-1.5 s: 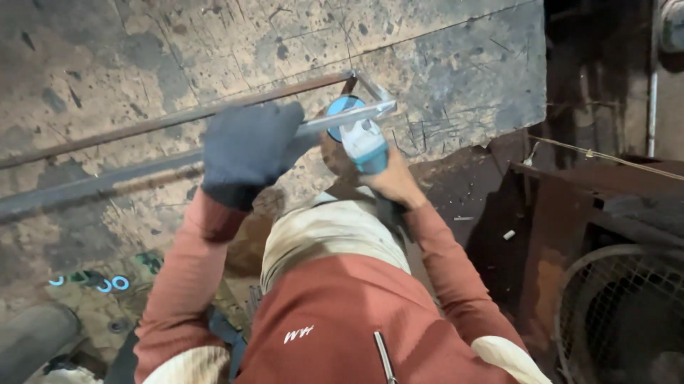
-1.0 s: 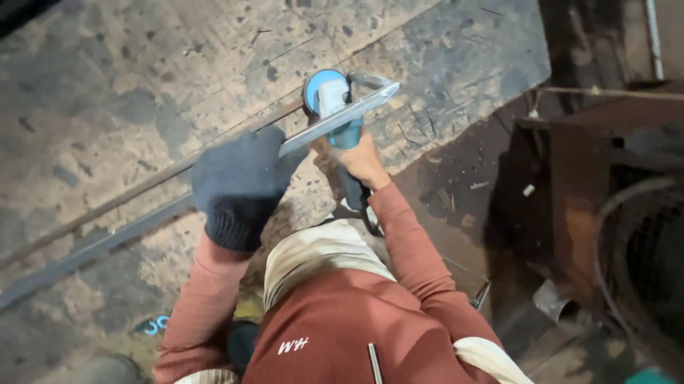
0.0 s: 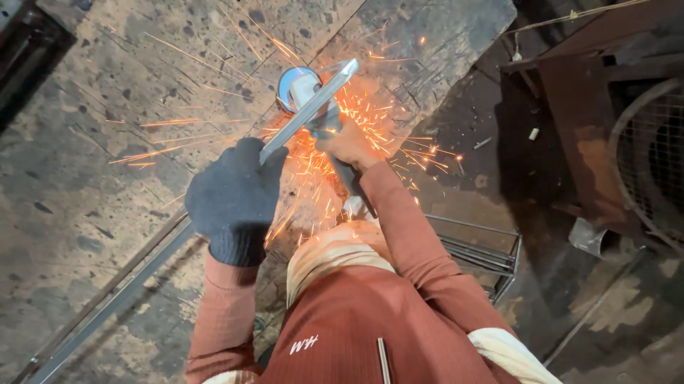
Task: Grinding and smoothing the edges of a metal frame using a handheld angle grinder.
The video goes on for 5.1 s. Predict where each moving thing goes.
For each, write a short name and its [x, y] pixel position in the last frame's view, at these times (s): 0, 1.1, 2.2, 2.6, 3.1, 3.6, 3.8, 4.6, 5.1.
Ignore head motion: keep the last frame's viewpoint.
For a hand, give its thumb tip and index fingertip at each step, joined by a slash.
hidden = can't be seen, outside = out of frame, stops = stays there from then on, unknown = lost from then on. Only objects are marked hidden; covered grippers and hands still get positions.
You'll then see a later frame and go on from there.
teal angle grinder with blue disc: [317, 115] [325, 119] [329, 135] [340, 152] stops
rectangular metal frame: [203, 213] [204, 220] [225, 227] [248, 221] [266, 230] [269, 228] [266, 227] [271, 219] [272, 221]
left hand: [282, 151]/[258, 156] [291, 148]/[267, 156] [309, 167]/[290, 169] [313, 179]/[295, 183] [325, 195]/[311, 187] [323, 196]/[311, 190] [321, 192]/[309, 186] [323, 186]/[309, 178] [328, 186]/[316, 183]
right hand: [318, 145]/[327, 127] [318, 145]/[330, 120] [322, 167]/[331, 145] [333, 179]/[345, 150] [336, 182]/[351, 158] [342, 180]/[349, 164] [342, 178]/[348, 167] [341, 183]/[352, 162] [338, 178]/[348, 156]

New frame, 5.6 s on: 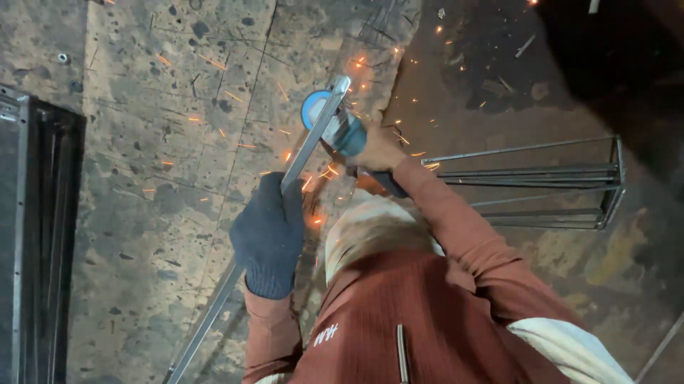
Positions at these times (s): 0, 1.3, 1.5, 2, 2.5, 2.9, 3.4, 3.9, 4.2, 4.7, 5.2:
teal angle grinder with blue disc: [342, 131] [340, 122] [346, 117] [346, 123] [349, 125] [350, 120] [341, 125] [344, 132] [345, 125] [342, 120] [350, 127]
rectangular metal frame: [253, 237] [262, 234] [268, 232] [256, 231] [229, 226] [219, 232] [175, 233] [179, 238] [199, 248] [235, 244] [211, 250]
left hand: [295, 179]/[285, 180] [301, 179]/[292, 183] [306, 181]/[299, 183] [292, 177]/[283, 180] [260, 156]/[249, 159] [246, 156]/[236, 159] [204, 138]/[196, 148] [211, 145]/[203, 154] [238, 162]/[227, 164] [277, 184]/[270, 183] [256, 173]/[243, 173]
right hand: [347, 160]/[357, 123] [343, 152]/[351, 121] [347, 147]/[350, 126] [352, 154]/[355, 120] [358, 158]/[361, 128] [360, 154]/[356, 124] [351, 159]/[354, 122] [355, 164]/[359, 133] [352, 160]/[355, 131] [347, 153]/[347, 136] [359, 161]/[362, 133]

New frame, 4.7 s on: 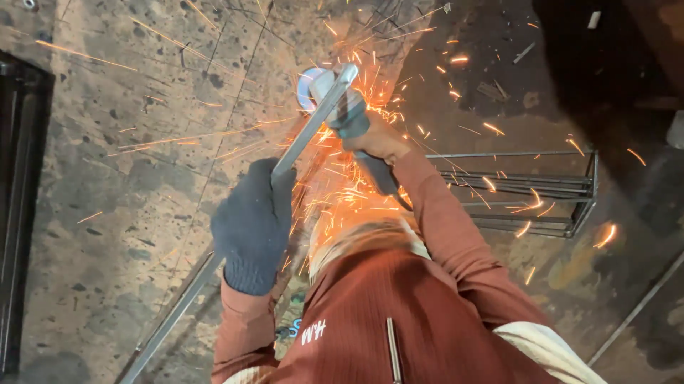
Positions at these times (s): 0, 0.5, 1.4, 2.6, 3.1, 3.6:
teal angle grinder with blue disc: [344, 113] [349, 121] [345, 115] [349, 113] [382, 131] [400, 124]
rectangular metal frame: [232, 229] [203, 233] [263, 261] [229, 267] [192, 200] [281, 254]
left hand: [285, 170]/[275, 169] [263, 156]/[247, 154] [378, 226]/[363, 233] [325, 206]/[314, 201] [122, 311]/[104, 311] [172, 383]/outside
right hand: [345, 147]/[346, 130] [354, 157]/[359, 129] [346, 151]/[351, 123] [359, 150]/[360, 121] [389, 164]/[390, 143] [394, 158]/[407, 133]

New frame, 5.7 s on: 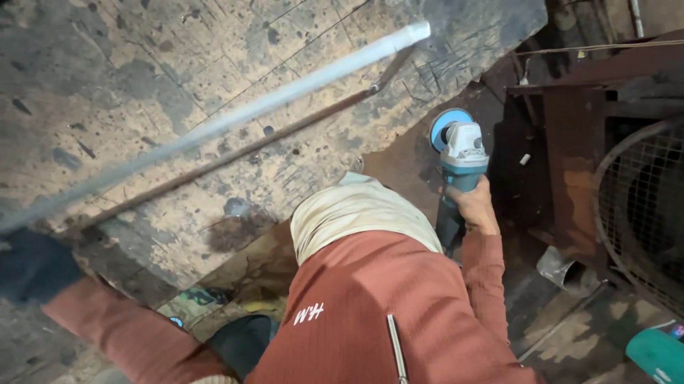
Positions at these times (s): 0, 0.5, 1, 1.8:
teal angle grinder with blue disc: [462, 162] [464, 164] [466, 156] [483, 125]
rectangular metal frame: hidden [168, 110] [159, 110] [126, 57]
right hand: [443, 188]/[460, 173] [443, 192]/[457, 176] [445, 183]/[461, 167] [460, 153]/[475, 134]

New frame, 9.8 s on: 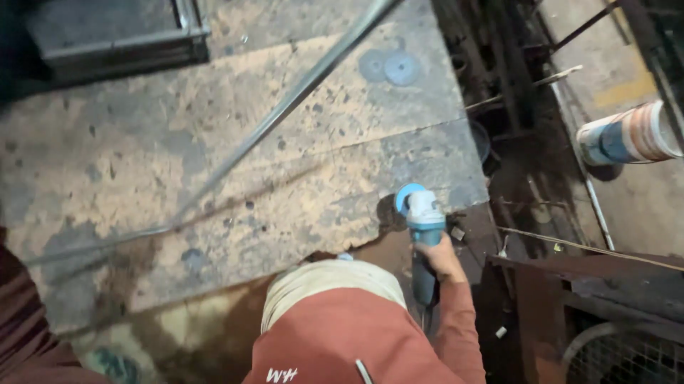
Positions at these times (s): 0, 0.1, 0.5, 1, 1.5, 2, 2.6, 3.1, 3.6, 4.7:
teal angle grinder with blue disc: [424, 222] [428, 214] [434, 217] [429, 220] [434, 224] [412, 229] [411, 232] [407, 233] [409, 232] [418, 232]
rectangular metal frame: hidden [221, 154] [166, 180] [176, 230] [176, 231] [215, 202] [231, 198] stops
right hand: [413, 245]/[421, 232] [417, 241]/[425, 229] [422, 242]/[431, 231] [418, 248]/[432, 232] [420, 254]/[438, 240] [402, 271]/[408, 248] [397, 271]/[410, 238] [398, 275]/[405, 241] [398, 272]/[406, 239] [406, 273]/[416, 245]

